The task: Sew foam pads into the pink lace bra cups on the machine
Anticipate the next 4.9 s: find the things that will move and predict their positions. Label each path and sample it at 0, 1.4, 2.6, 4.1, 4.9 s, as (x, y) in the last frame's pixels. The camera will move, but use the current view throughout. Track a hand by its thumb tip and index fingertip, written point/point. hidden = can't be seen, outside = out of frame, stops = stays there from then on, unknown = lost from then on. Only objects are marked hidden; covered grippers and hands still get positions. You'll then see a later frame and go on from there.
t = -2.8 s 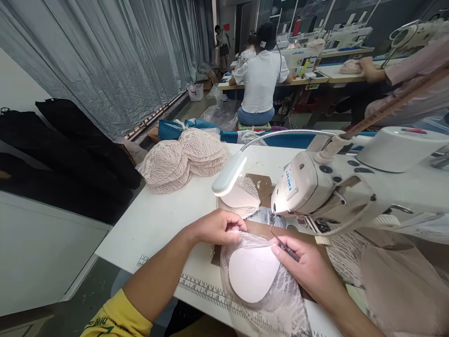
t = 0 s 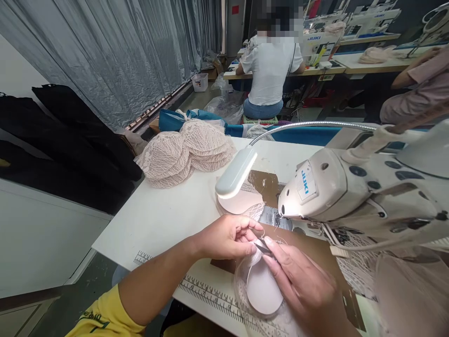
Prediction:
pink lace bra cup with foam pad: (262, 287) (259, 283) (262, 284) (264, 289) (255, 297)
black metal thread snips: (265, 248) (282, 253) (279, 250) (298, 263) (277, 261)
left hand: (258, 252)/(263, 232) (265, 243)/(262, 246) (265, 244)/(261, 248) (262, 249)/(257, 252) (262, 263)/(252, 253)
right hand: (272, 257)/(269, 238) (282, 256)/(277, 234) (279, 256)/(278, 236) (300, 259)/(292, 254) (267, 258)/(272, 262)

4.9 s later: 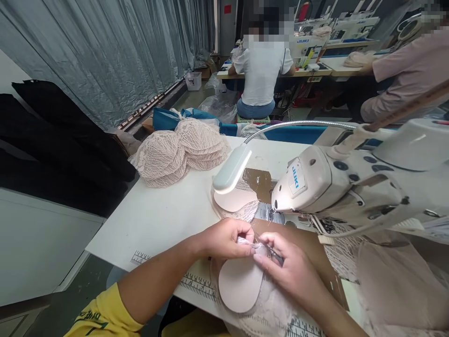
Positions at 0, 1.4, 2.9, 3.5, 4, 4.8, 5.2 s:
pink lace bra cup with foam pad: (251, 287) (250, 289) (241, 287) (255, 295) (252, 313) (252, 316) (246, 300)
black metal thread snips: (271, 253) (289, 248) (251, 240) (294, 257) (293, 270) (274, 267) (288, 262)
left hand: (257, 255)/(248, 247) (253, 236)/(242, 240) (248, 224)/(246, 228) (231, 256)/(208, 254) (266, 273)/(250, 275) (266, 273)/(262, 271) (251, 255)/(248, 256)
right hand: (262, 251)/(267, 254) (285, 249)/(277, 239) (248, 244)/(248, 248) (272, 256)/(276, 265) (275, 267)/(271, 258) (268, 269)/(254, 254) (273, 260)/(268, 239)

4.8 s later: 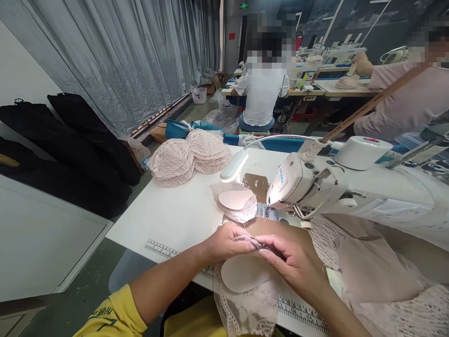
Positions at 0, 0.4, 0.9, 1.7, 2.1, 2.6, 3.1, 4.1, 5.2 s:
pink lace bra cup with foam pad: (248, 283) (244, 275) (242, 275) (250, 283) (249, 282) (251, 283) (260, 274) (248, 244) (242, 233)
black metal thread snips: (267, 247) (278, 247) (277, 256) (268, 250) (267, 250) (282, 255) (294, 250) (272, 235) (270, 238)
left hand: (259, 248)/(257, 252) (248, 236)/(245, 241) (257, 253)/(254, 243) (262, 251)/(259, 249) (264, 252)/(258, 250) (265, 255)/(262, 252) (253, 213)/(245, 220) (259, 232)/(259, 220) (252, 224)/(268, 213)
right hand: (261, 248)/(251, 239) (266, 244)/(263, 231) (266, 252)/(260, 239) (272, 253)/(265, 253) (268, 253)/(264, 254) (271, 253)/(268, 247) (282, 241)/(282, 248) (282, 238)/(271, 227) (276, 240)/(266, 224)

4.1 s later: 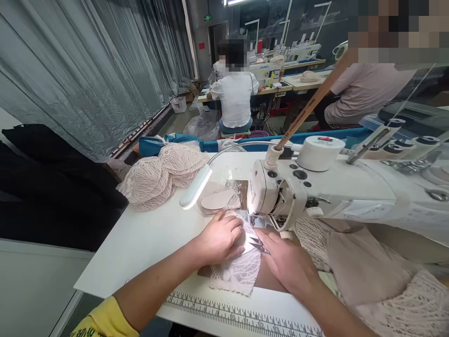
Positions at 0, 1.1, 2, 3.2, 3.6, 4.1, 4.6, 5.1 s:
pink lace bra cup with foam pad: (237, 260) (230, 247) (232, 241) (242, 286) (286, 307) (282, 309) stops
pink lace bra cup with foam pad: (220, 198) (220, 198) (220, 198) (213, 201) (214, 248) (218, 281) (219, 290) (219, 290)
black metal thread snips: (260, 245) (258, 250) (257, 249) (249, 296) (286, 269) (248, 252) (250, 252) (252, 252)
left hand: (244, 247)/(244, 232) (237, 238)/(252, 223) (238, 231)/(249, 222) (225, 203)/(225, 189) (224, 226)/(213, 229) (232, 256)/(234, 237) (240, 257)/(243, 254) (243, 258)/(243, 261)
right hand: (270, 247)/(258, 236) (265, 250)/(253, 234) (269, 250)/(253, 233) (263, 289)/(250, 293) (278, 269)/(270, 269) (234, 251)/(237, 259) unknown

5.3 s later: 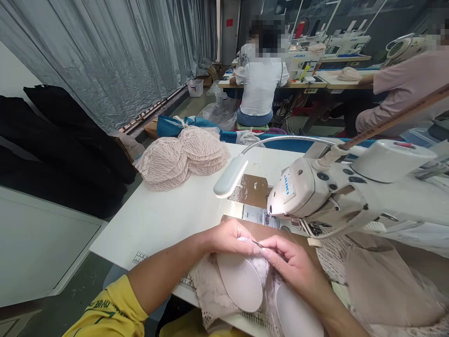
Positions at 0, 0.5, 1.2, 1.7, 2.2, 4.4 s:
pink lace bra cup with foam pad: (295, 309) (295, 309) (295, 309) (295, 309) (295, 309) (188, 218)
pink lace bra cup with foam pad: (234, 281) (234, 273) (234, 271) (237, 274) (241, 280) (169, 182)
black metal thread snips: (265, 247) (272, 261) (267, 239) (266, 249) (267, 248) (219, 201)
left hand: (263, 256)/(260, 257) (229, 246)/(225, 243) (255, 249)/(250, 249) (260, 251)/(251, 253) (256, 250)/(255, 249) (148, 190)/(160, 185)
right hand: (263, 247)/(259, 250) (258, 252)/(266, 267) (266, 240)/(257, 232) (258, 247)/(254, 246) (257, 245)/(255, 242) (209, 192)/(203, 181)

